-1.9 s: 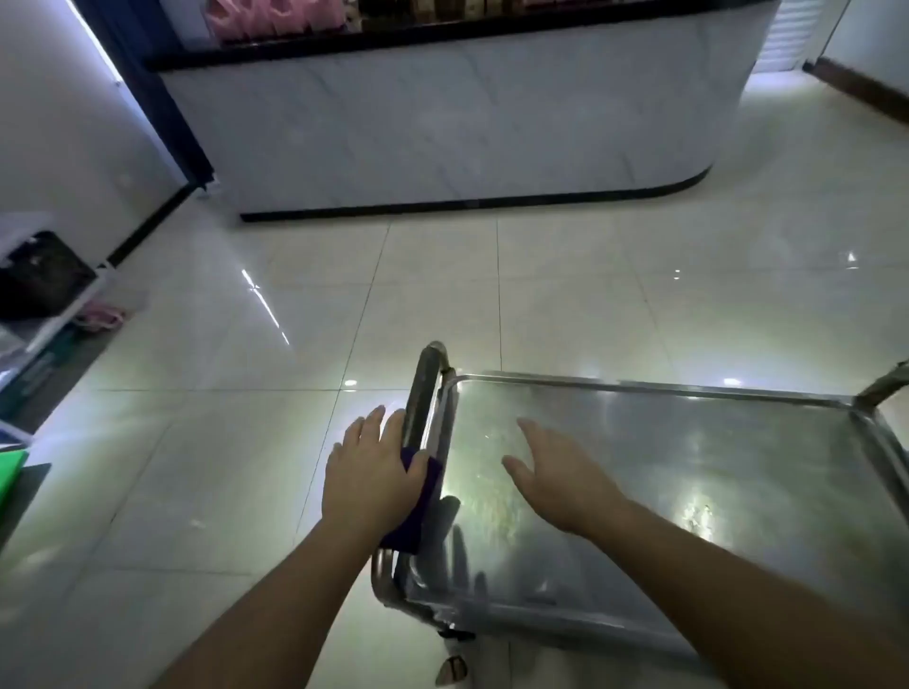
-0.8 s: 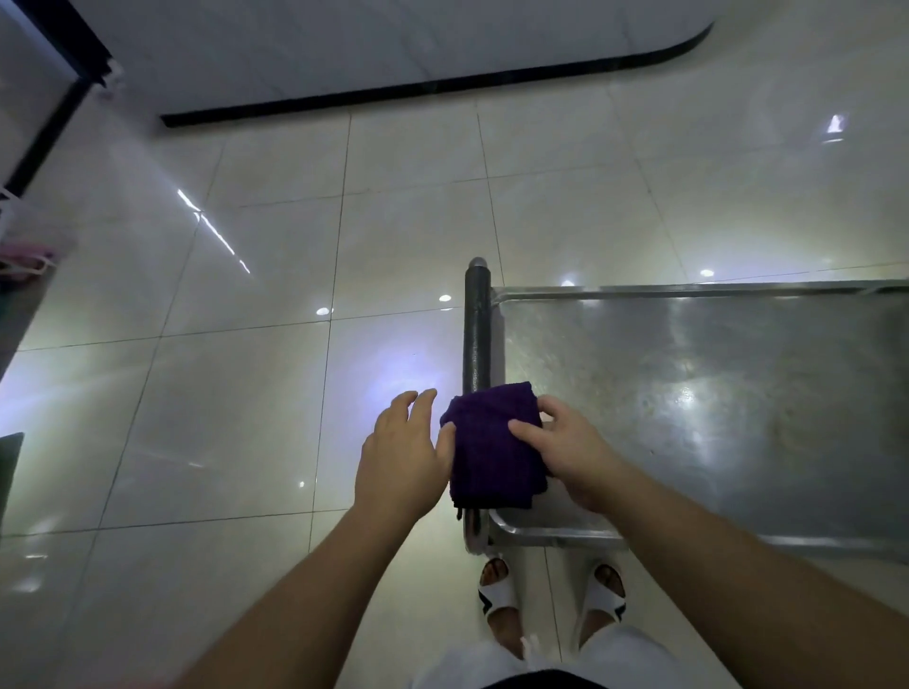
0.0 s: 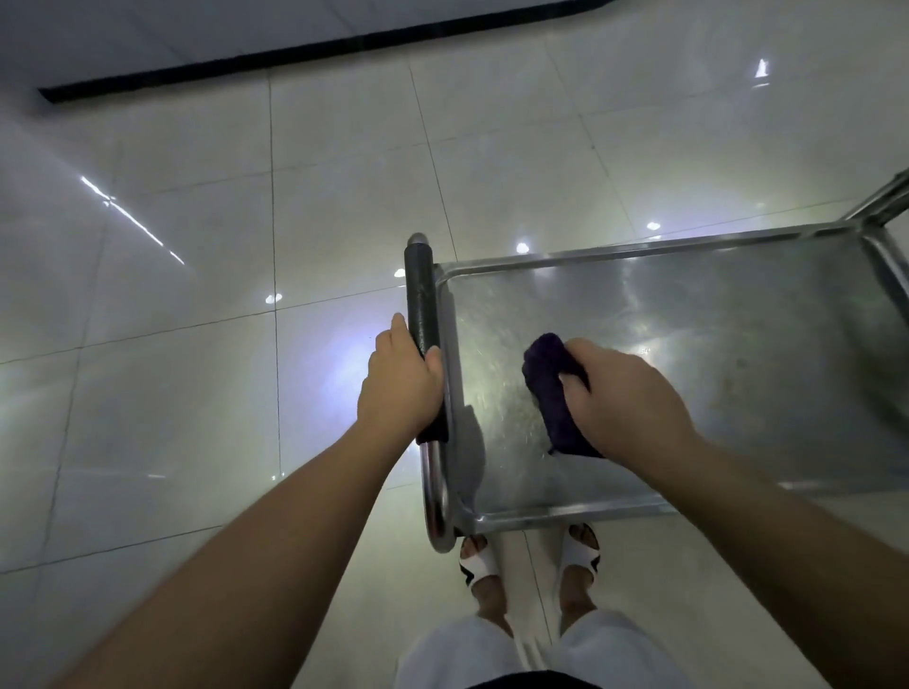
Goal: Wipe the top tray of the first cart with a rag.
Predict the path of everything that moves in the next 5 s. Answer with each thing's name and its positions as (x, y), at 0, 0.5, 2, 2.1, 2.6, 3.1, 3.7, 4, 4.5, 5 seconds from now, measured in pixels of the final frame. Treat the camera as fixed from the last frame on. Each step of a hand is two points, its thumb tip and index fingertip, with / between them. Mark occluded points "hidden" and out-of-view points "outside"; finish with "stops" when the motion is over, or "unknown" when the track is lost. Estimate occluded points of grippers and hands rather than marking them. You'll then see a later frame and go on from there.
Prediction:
purple rag: (562, 395) (485, 465) (555, 444) (565, 458) (564, 280) (644, 425) (645, 281) (656, 293) (736, 405) (680, 258)
left hand: (429, 344)/(404, 327) (442, 330)/(412, 306) (466, 331)/(437, 294) (469, 333)/(439, 295) (481, 340)/(449, 303) (481, 338)/(446, 300) (484, 346)/(445, 303) stops
right hand: (565, 362)/(561, 371) (476, 507)/(470, 470) (531, 471)/(523, 435) (542, 489)/(533, 452) (537, 294)/(535, 268) (616, 456)/(605, 417) (612, 292)/(610, 265) (619, 306)/(619, 278) (702, 419)/(691, 392) (642, 260)/(658, 235)

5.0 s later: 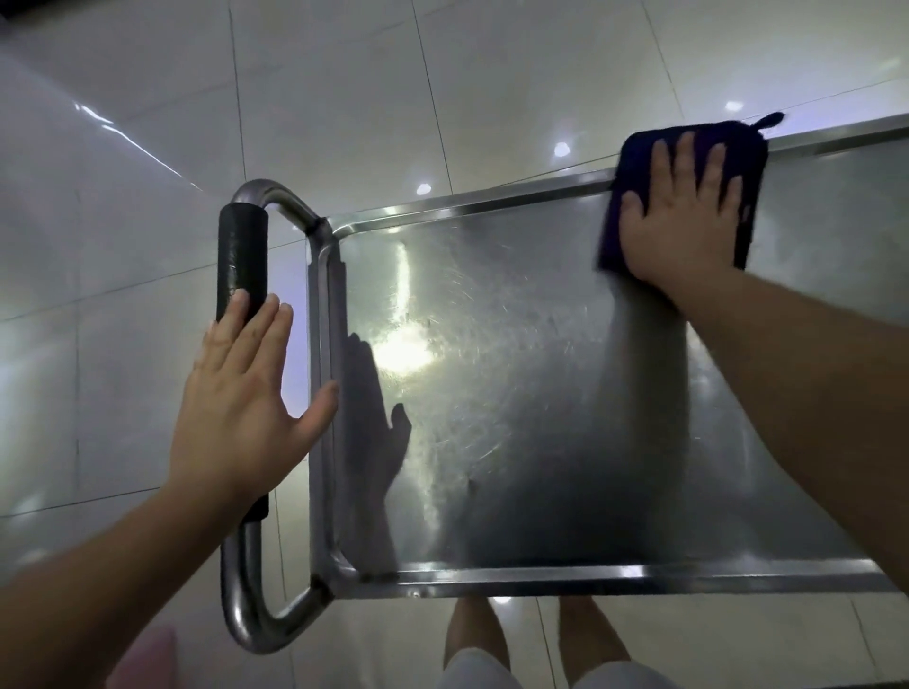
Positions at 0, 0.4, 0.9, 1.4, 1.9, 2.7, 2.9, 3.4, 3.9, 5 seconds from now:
purple rag: (685, 199) (378, 282) (653, 210) (333, 299) (698, 296) (383, 417) (609, 401) (428, 480) (544, 520) (743, 497)
left hand: (330, 372)/(276, 300) (327, 372)/(278, 302) (319, 374)/(283, 306) (299, 359)/(279, 305) (305, 361)/(283, 306) (297, 363)/(276, 307) (296, 361)/(277, 306) (294, 358)/(275, 306) (300, 363)/(283, 308) (618, 427)/(597, 360)
right hand: (630, 198)/(664, 150) (342, 303)/(338, 260) (602, 204)/(655, 168) (281, 333)/(286, 277) (656, 295)/(684, 252) (344, 432)/(346, 376) (572, 408)/(588, 351) (383, 497)/(397, 438) (506, 545)/(510, 481) (694, 502)/(706, 435)

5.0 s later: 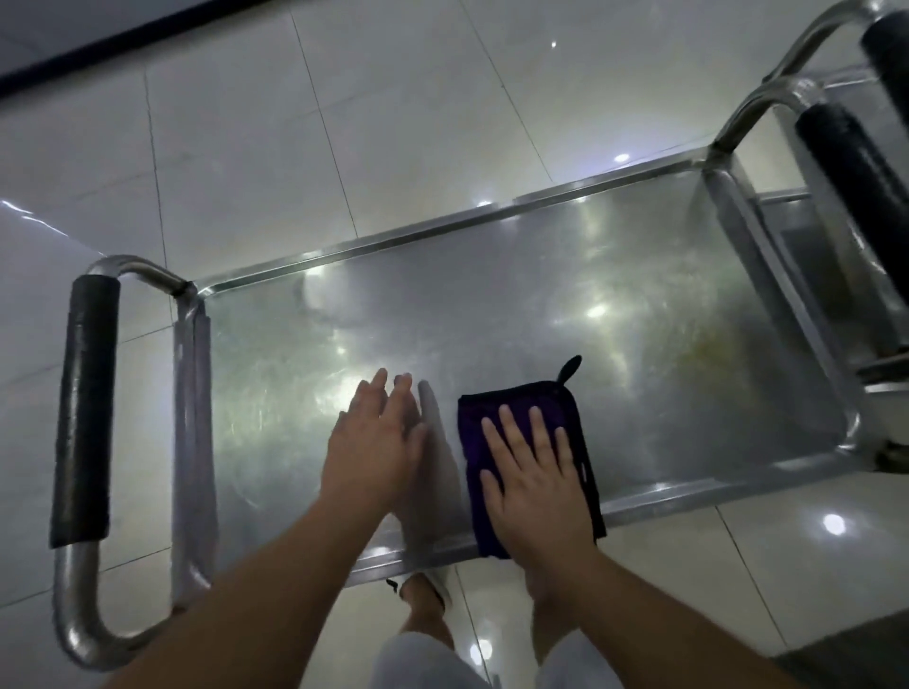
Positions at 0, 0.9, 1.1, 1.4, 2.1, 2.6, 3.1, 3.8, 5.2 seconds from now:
purple rag: (527, 465) (784, 374) (758, 348) (525, 360) (632, 239) (472, 245) (682, 190) (690, 280) (761, 327)
left hand: (420, 421)/(401, 370) (440, 370)/(418, 335) stops
right hand: (492, 475)/(498, 420) (744, 374)/(753, 330) (714, 339)/(744, 305) (491, 368)/(494, 321) (596, 229)/(624, 198) (447, 259)/(437, 223) (645, 188)/(661, 151) (657, 280)/(666, 241) (728, 331)/(745, 293)

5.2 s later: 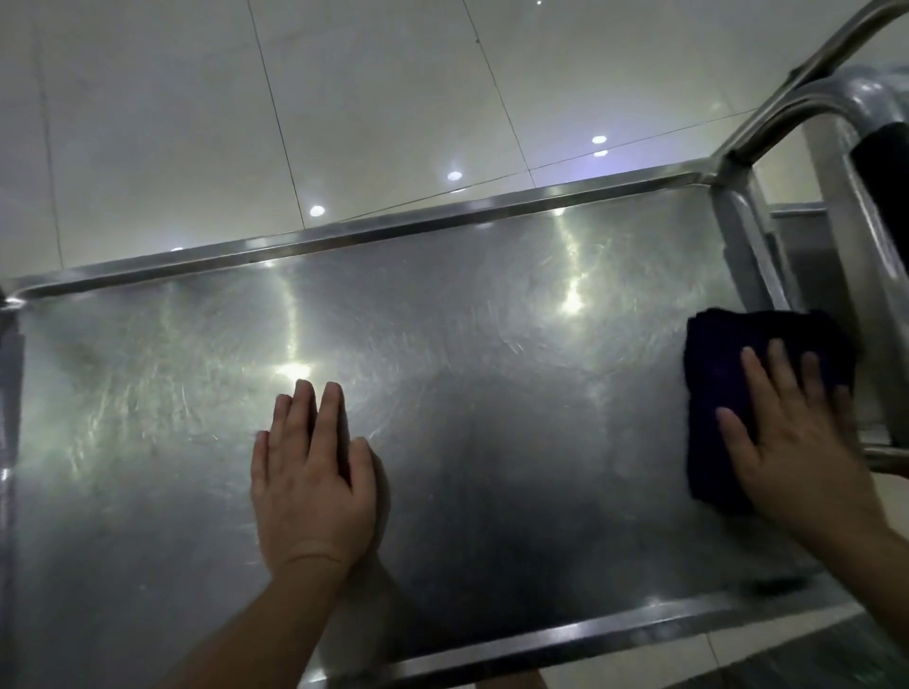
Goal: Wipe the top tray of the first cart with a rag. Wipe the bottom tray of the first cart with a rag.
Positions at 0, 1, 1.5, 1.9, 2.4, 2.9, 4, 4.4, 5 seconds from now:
purple rag: (770, 406) (539, 307) (514, 482) (428, 253) (645, 539) (702, 513) outside outside outside
left hand: (353, 441)/(322, 387) (353, 441)/(324, 387) (352, 442)/(324, 388) (351, 442)/(324, 387) (353, 442)/(321, 391) (352, 439)/(323, 388) (176, 672)/(208, 573) outside outside
right hand: (730, 409)/(750, 354) (495, 318)/(511, 258) (471, 509)/(472, 440) (380, 253)/(393, 197) (601, 566)/(598, 491) (631, 527)/(677, 459) outside outside outside

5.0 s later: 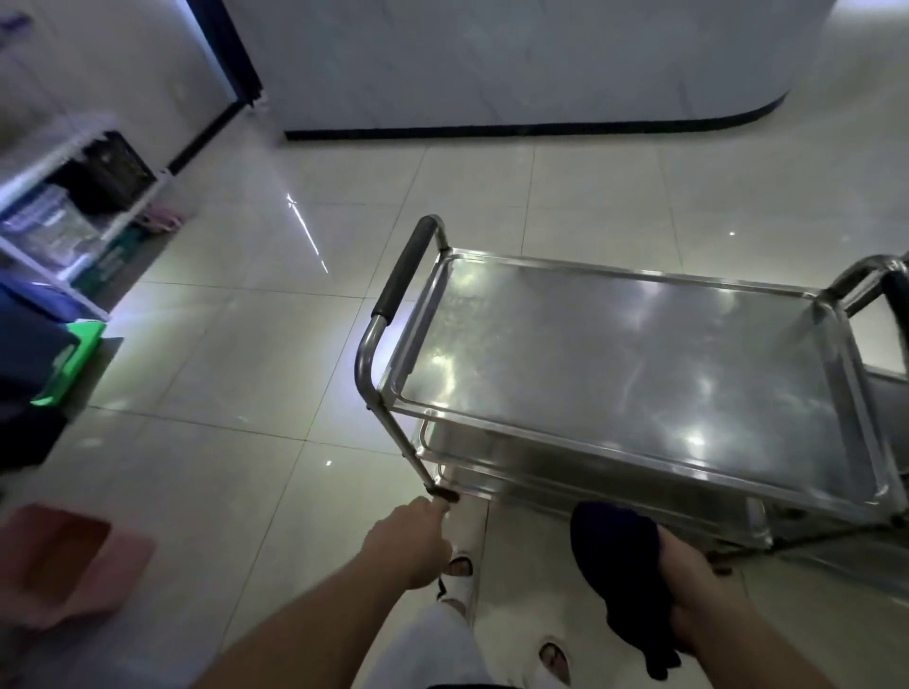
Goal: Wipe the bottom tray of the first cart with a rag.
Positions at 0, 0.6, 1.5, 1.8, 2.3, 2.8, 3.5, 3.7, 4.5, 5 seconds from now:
purple rag: (622, 572) (496, 546) (491, 520) (489, 498) (488, 443) (439, 432) (482, 439) (566, 460) (444, 409) (515, 416)
left hand: (446, 538)/(446, 499) (368, 523)/(379, 490) (387, 531)/(385, 510) (403, 501)/(397, 481) (409, 442)/(403, 431) (406, 423)/(407, 430) stops
right hand: (624, 516)/(601, 531) (503, 499)/(489, 517) (498, 485)/(484, 507) (497, 471)/(488, 481) (499, 428)/(487, 428) (442, 421)/(442, 423) (468, 432)/(474, 412) (558, 453)/(572, 435) (425, 402)/(433, 383) (498, 406)/(513, 391)

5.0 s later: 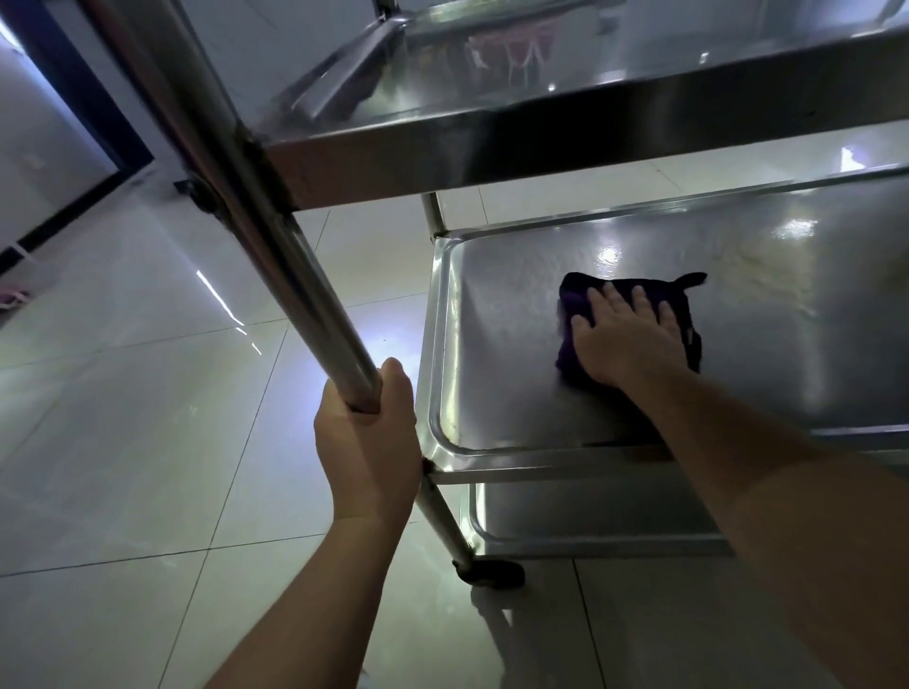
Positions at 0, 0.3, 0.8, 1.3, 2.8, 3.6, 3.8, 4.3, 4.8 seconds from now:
purple rag: (626, 331) (506, 338) (545, 419) (737, 392) (846, 373) outside outside outside outside
left hand: (386, 365)/(384, 397) (384, 365)/(379, 396) (386, 366)/(387, 387) (382, 369)/(388, 389) (725, 367)/(691, 344) (749, 383)/(693, 353) (754, 380)/(693, 352) (745, 380)/(687, 350) (745, 380)/(686, 355)
right hand: (584, 315)/(599, 287) (464, 328)/(467, 300) (503, 424)/(490, 380) (673, 380)/(675, 339) (796, 367)/(780, 321) outside (882, 301)/(869, 268) outside outside

